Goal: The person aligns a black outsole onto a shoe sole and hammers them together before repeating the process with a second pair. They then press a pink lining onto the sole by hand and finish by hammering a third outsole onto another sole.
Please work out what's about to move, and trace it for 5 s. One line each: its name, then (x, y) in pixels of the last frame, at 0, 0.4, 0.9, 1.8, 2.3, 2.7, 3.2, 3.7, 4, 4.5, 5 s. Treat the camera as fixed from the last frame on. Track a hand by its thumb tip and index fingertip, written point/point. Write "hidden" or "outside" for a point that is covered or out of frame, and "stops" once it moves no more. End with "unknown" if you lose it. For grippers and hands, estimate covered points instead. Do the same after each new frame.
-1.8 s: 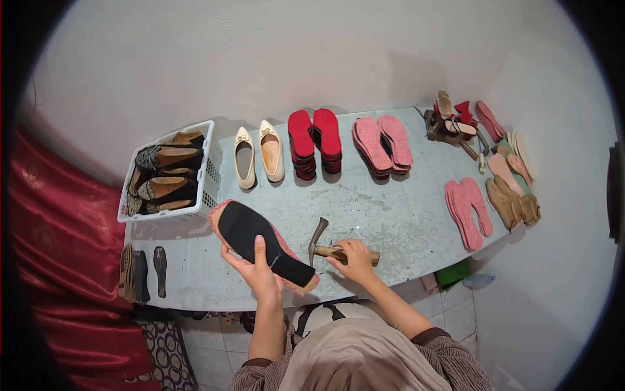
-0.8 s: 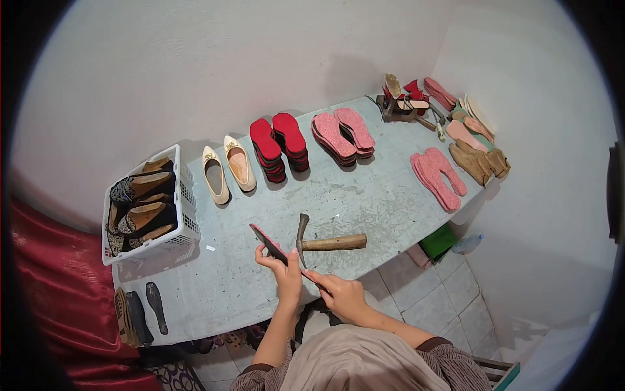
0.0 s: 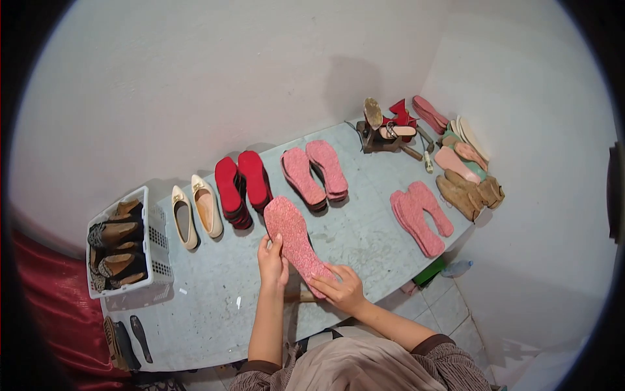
pink sole with attached black outsole: (296, 245) (305, 173) stops
pink sole with tan underside: (432, 207) (432, 207) (432, 207) (431, 205) (439, 201) (367, 210) (237, 288) (214, 304) (213, 298) (216, 296) (221, 298)
black outsole: (141, 337) (141, 337) (141, 337) (141, 337) (141, 337) (141, 337) (141, 337) (140, 336) (142, 336) (182, 320) (220, 302)
left hand: (276, 235)/(276, 232) (292, 165)/(291, 167) (292, 172)/(280, 165) (375, 255)/(373, 246) (366, 261)/(364, 251) (326, 280)/(324, 276) (200, 343)/(197, 342) (148, 341)/(136, 339) (148, 338)/(140, 337) (182, 332)/(178, 323) (217, 317)/(201, 308)
right hand: (320, 290)/(312, 280) (321, 200)/(313, 190) (318, 200)/(311, 189) (436, 226)/(447, 212) (443, 221)/(451, 214) (372, 225)/(355, 230) (242, 318)/(236, 309) (212, 323)/(215, 324) (212, 317)/(214, 318) (219, 298)/(210, 313) (229, 305)/(220, 312)

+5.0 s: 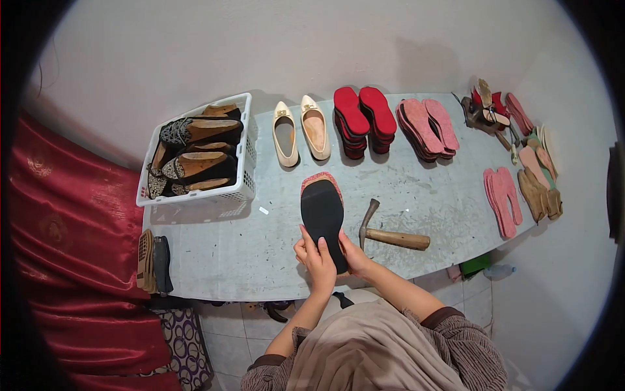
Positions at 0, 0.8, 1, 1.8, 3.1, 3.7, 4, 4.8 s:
pink sole with tan underside: (324, 221) (361, 228) (368, 223) (355, 236) (355, 232) (356, 234) (359, 233) (363, 236)
black outsole: (324, 225) (360, 230) (366, 226) (351, 236) (352, 235) (353, 236) (357, 235) (360, 238)
left hand: (321, 240)/(302, 227) (355, 212)/(356, 209) (363, 207)/(364, 205) (345, 227)/(333, 220) (342, 225)/(329, 215) (343, 224)/(330, 215) (348, 226)/(334, 217) (351, 223)/(341, 216)
right hand: (343, 227)/(320, 237) (370, 250)/(362, 249) (382, 253)/(372, 245) (394, 245)/(400, 231) (385, 251)/(384, 237) (391, 249)/(392, 236) (389, 252)/(390, 239) (397, 245)/(399, 235)

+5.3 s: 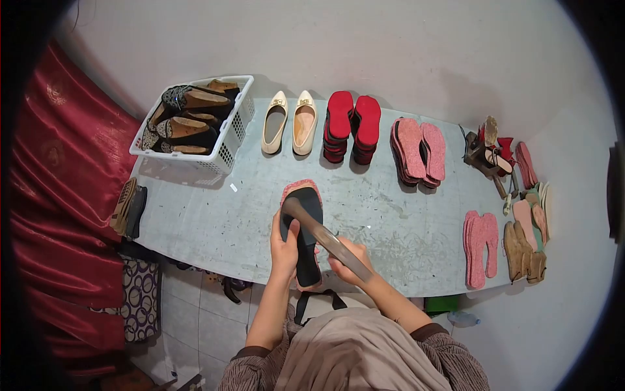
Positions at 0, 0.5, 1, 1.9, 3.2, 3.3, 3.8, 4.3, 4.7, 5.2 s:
wooden-handled hammer: (332, 244) (332, 248) (341, 236) (324, 253) (310, 267) (309, 269) (312, 260) (318, 264) stops
pink sole with tan underside: (304, 233) (299, 235) (301, 234) (279, 228) (249, 223) (246, 223) (251, 223) (256, 223) (249, 217) (241, 214)
black outsole: (304, 235) (299, 237) (301, 236) (279, 230) (249, 224) (246, 223) (251, 224) (256, 224) (249, 218) (241, 215)
left hand: (293, 219)/(286, 208) (288, 220)/(284, 209) (294, 215)/(288, 204) (266, 217)/(261, 207) (230, 215)/(224, 209) (225, 217)/(219, 209) (236, 211)/(246, 206) (241, 215)/(262, 214) (245, 211)/(259, 215) (238, 210)/(254, 216)
right hand: (324, 259)/(327, 249) (325, 259)/(327, 248) (328, 249)/(332, 239) (327, 262)/(326, 256) (316, 281)/(316, 270) (314, 281)/(314, 271) (321, 278)/(319, 266) (327, 280)/(326, 267) (331, 285)/(328, 271) (335, 282)/(332, 271)

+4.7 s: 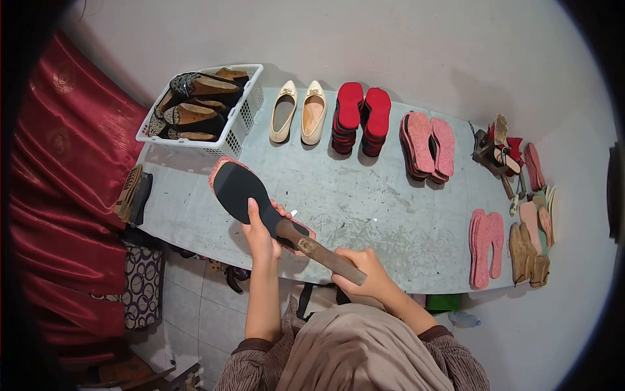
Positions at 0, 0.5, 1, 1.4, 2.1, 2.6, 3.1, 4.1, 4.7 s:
wooden-handled hammer: (324, 255) (324, 250) (325, 259) (326, 247) (338, 241) (335, 247) (340, 206) (345, 204) (333, 205)
pink sole with tan underside: (254, 203) (246, 201) (260, 206) (272, 207) (314, 219) (310, 222) (307, 223) (302, 218) (304, 215)
black outsole: (254, 204) (246, 202) (260, 206) (272, 208) (314, 221) (311, 224) (308, 225) (302, 220) (304, 217)
left hand: (250, 198)/(265, 202) (243, 196)/(260, 203) (255, 201)/(275, 209) (267, 198)/(284, 204) (318, 219)/(318, 217) (312, 219)/(307, 214) (313, 217)/(313, 217) (307, 215)/(305, 213) (310, 209)/(306, 207)
right hand: (335, 276)/(332, 262) (339, 273)/(337, 262) (337, 277)/(331, 265) (344, 268)/(339, 254) (347, 264)/(350, 250) (335, 257)/(336, 245) (333, 234)/(340, 213) (340, 226)/(342, 218) (334, 228)/(336, 218)

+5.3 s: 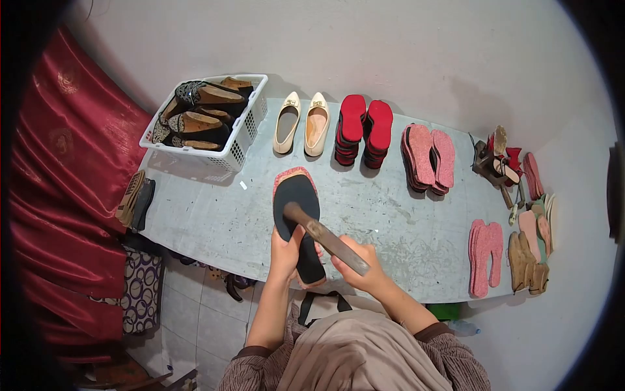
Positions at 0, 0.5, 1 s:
wooden-handled hammer: (330, 241) (320, 251) (326, 238)
left hand: (302, 220)/(299, 217) (299, 223)/(294, 217) (289, 220)/(287, 216)

